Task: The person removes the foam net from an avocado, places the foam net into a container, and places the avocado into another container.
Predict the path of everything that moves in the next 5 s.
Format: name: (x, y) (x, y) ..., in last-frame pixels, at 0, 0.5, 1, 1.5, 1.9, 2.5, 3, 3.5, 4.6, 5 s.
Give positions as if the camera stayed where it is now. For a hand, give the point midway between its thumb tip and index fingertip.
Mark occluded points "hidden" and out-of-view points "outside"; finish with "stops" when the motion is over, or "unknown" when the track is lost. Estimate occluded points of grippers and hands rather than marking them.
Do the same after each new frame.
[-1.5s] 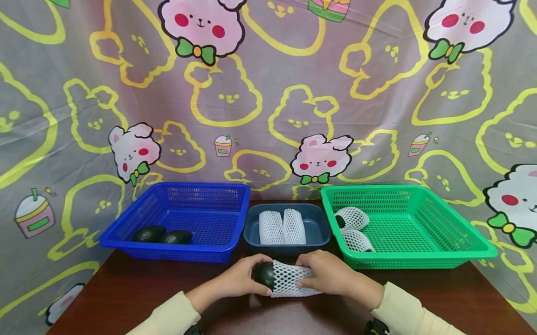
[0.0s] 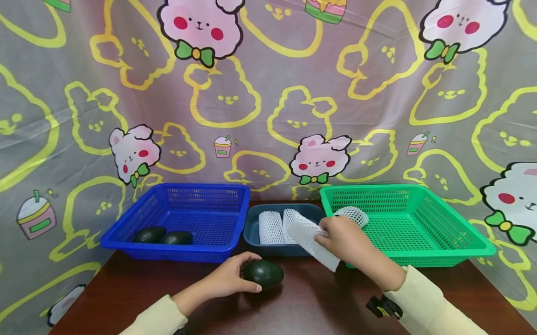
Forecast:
dark green avocado: (263, 274) (263, 274) (262, 275) (262, 275) (262, 274) (262, 273) (257, 269) (242, 260) (198, 216) (197, 214)
white foam net: (314, 242) (305, 213) (301, 203) (302, 208) (303, 209) (304, 210) (309, 225) stops
right hand: (318, 240) (315, 213) (308, 211) (305, 219) (303, 223) (303, 224) (291, 226) (263, 229) (234, 243) (232, 242)

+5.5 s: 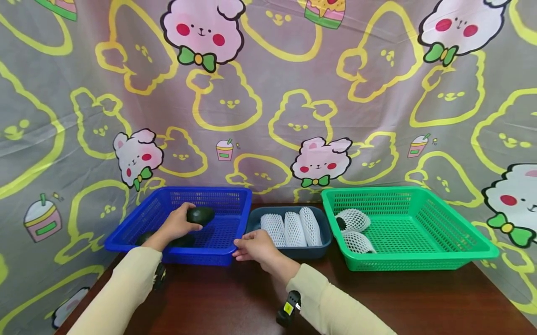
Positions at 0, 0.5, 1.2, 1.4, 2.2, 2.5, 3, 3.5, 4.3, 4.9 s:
dark green avocado: (200, 216) (198, 219) (197, 223) (197, 223) (197, 222) (196, 221) (190, 223) stops

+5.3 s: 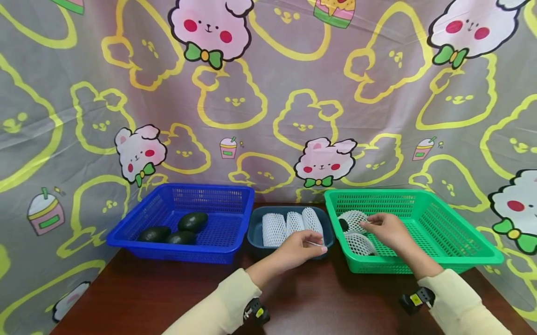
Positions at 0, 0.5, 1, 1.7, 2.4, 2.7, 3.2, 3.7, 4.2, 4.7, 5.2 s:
dark green avocado: (361, 245) (361, 245) (361, 245) (363, 246) (369, 245) (373, 243) (377, 229) (374, 219) (360, 222) (339, 239) (324, 253)
white foam net: (359, 244) (359, 244) (359, 244) (358, 244) (365, 245) (368, 241) (372, 227) (370, 217) (355, 220) (334, 235) (318, 250)
left hand: (324, 244) (338, 246) (343, 246) (345, 246) (345, 246) (345, 246) (346, 247) (345, 246) (333, 248) (307, 253) (286, 258)
right hand: (364, 223) (363, 234) (359, 241) (356, 242) (361, 241) (365, 241) (372, 230) (370, 219) (354, 224) (333, 240) (318, 253)

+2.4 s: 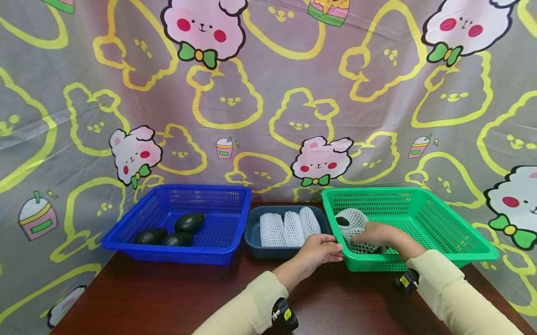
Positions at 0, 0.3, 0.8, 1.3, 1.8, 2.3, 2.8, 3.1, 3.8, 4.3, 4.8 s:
dark green avocado: (366, 244) (370, 241) (373, 227) (370, 218) (356, 221) (336, 239) (320, 253) (309, 263) (292, 279) stops
white foam net: (362, 244) (365, 239) (369, 226) (366, 216) (351, 219) (330, 235) (314, 250) (303, 261) (287, 278) stops
left hand: (343, 245) (343, 245) (343, 246) (343, 245) (330, 247) (304, 253) (284, 258) (273, 261) (262, 269) (261, 274) (265, 277)
right hand: (358, 240) (363, 239) (369, 228) (367, 218) (351, 222) (330, 239) (316, 252) (305, 265) (289, 281) stops

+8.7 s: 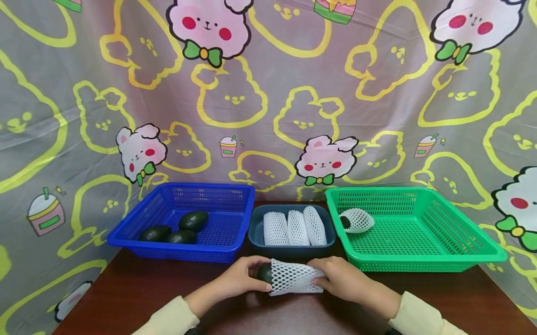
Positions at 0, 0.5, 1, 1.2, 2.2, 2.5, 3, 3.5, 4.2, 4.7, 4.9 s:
dark green avocado: (276, 275) (275, 275) (271, 277) (269, 278) (261, 275) (261, 277) stops
white foam net: (296, 277) (293, 278) (294, 280) (301, 279) (310, 254) (295, 235) (282, 215) (272, 219) (266, 224) stops
left hand: (271, 275) (272, 276) (268, 277) (266, 279) (256, 276) (257, 277) unknown
right hand: (308, 278) (294, 278) (297, 279) (303, 278) (313, 251) (305, 234) (289, 218) (277, 221) (275, 229) stops

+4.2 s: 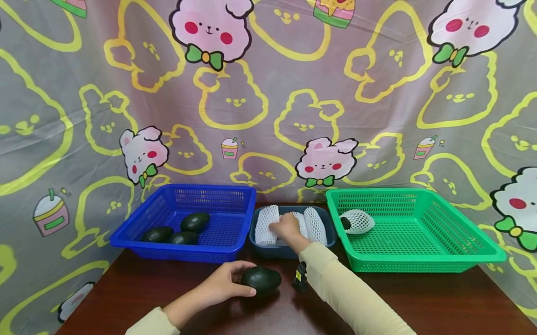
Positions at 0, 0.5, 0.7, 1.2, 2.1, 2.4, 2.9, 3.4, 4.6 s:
dark green avocado: (261, 280) (262, 281) (262, 281) (262, 280) (241, 251) (228, 231) (215, 217) (213, 220) (217, 226)
right hand: (276, 230) (273, 232) (272, 231) (274, 225) (261, 226) (249, 237) (240, 241) stops

